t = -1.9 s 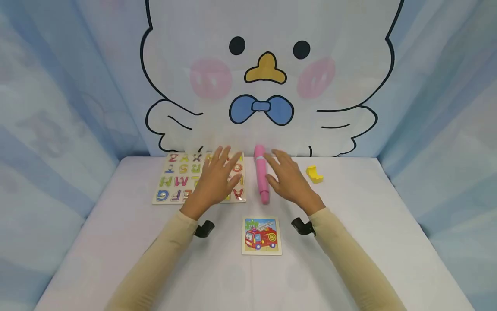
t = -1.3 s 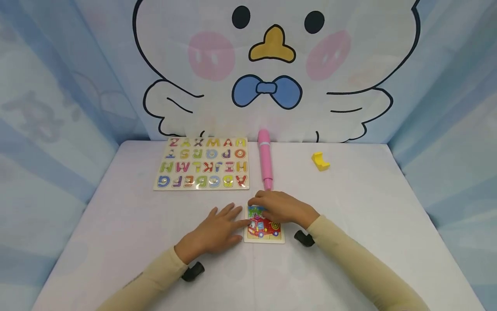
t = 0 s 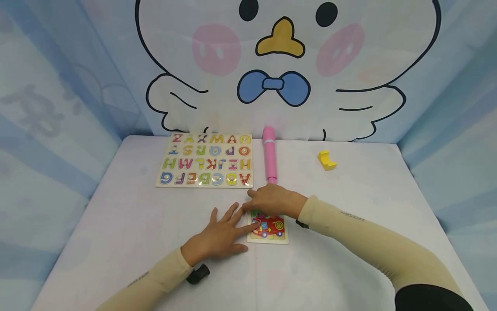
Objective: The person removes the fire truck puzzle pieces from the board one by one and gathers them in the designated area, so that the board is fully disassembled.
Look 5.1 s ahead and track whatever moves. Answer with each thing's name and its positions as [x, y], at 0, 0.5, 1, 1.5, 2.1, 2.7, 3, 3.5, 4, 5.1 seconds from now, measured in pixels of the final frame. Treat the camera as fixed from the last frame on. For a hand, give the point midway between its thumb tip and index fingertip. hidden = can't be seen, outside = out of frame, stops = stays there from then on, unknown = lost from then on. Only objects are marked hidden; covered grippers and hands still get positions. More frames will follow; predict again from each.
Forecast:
puzzle piece with green tree and sky: [255, 213] [255, 213] [255, 213] [255, 213] [255, 213] [255, 213] [256, 213] [265, 195] [294, 200] hidden
right hand: [254, 212] [254, 211] [255, 212] [252, 212] [257, 213] [254, 212] [253, 212] [268, 195] [295, 199] [267, 212]

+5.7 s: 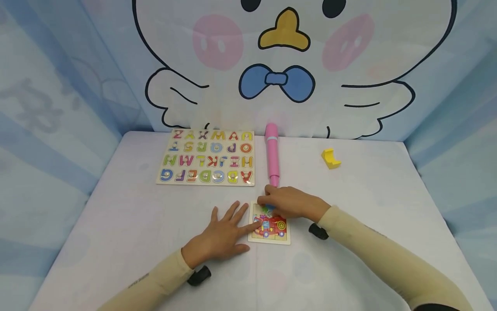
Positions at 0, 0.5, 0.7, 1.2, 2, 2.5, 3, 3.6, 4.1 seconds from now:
puzzle piece with sky and treetop: [268, 210] [267, 211] [267, 208] [308, 198] [308, 200] hidden hidden hidden [311, 199]
puzzle piece with sky and ladder: [280, 211] [280, 211] [280, 211] [280, 211] [280, 211] [280, 211] [280, 212] [291, 200] [325, 202]
right hand: [266, 211] [268, 211] [268, 209] [310, 197] [309, 198] [285, 206] [279, 213] [292, 200] [327, 200]

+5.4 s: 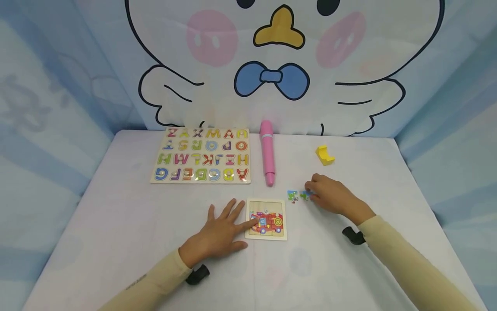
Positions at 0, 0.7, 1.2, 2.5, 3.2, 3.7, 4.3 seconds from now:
puzzle piece with truck windshield: [255, 218] [255, 218] [256, 219] [295, 206] stops
right hand: [307, 196] [259, 217] [260, 218] [298, 205] [297, 207] stops

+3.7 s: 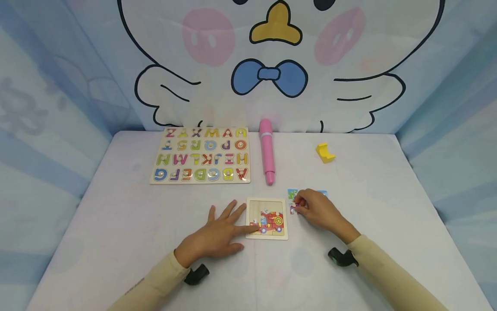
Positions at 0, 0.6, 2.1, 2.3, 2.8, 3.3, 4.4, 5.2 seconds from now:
puzzle piece with red truck middle: [266, 219] [266, 219] [267, 219] [268, 216] [303, 206] [312, 211] [309, 211] hidden
right hand: [296, 206] [294, 204] [268, 216] [269, 214] [302, 206] [309, 207] [300, 203] [275, 216]

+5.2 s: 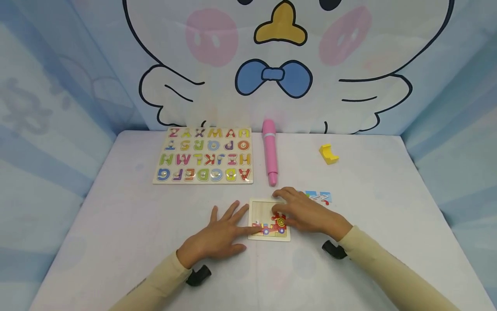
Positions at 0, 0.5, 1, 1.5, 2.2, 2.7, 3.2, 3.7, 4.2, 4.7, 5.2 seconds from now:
puzzle piece with yellow hose reel: [280, 221] [281, 216] [327, 212] stops
puzzle piece with truck bumper: [258, 232] [258, 232] [258, 232] [258, 232] [258, 232] [258, 232] [258, 232] [259, 229] [258, 230] [296, 218] [300, 225]
right hand: [278, 217] [283, 217] [327, 212] [326, 211] [323, 207] [296, 197] [260, 228] [260, 227] [259, 227] [296, 215] [301, 221]

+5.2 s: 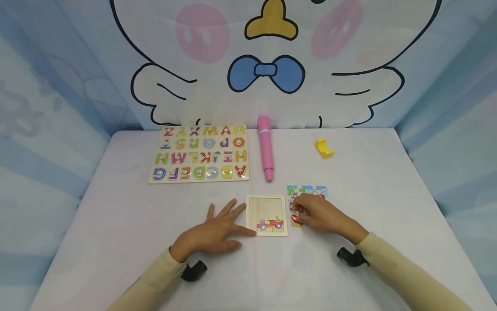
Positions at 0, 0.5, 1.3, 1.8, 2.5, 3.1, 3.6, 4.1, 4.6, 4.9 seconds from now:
puzzle piece with truck wheel: [265, 226] [265, 226] [265, 226] [265, 226] [265, 226] [265, 226] [283, 218] [312, 222] [308, 219] [308, 219]
right hand: [298, 216] [299, 215] [297, 214] [297, 214] [265, 224] [265, 225] [287, 219] [316, 219] [309, 217] [308, 218]

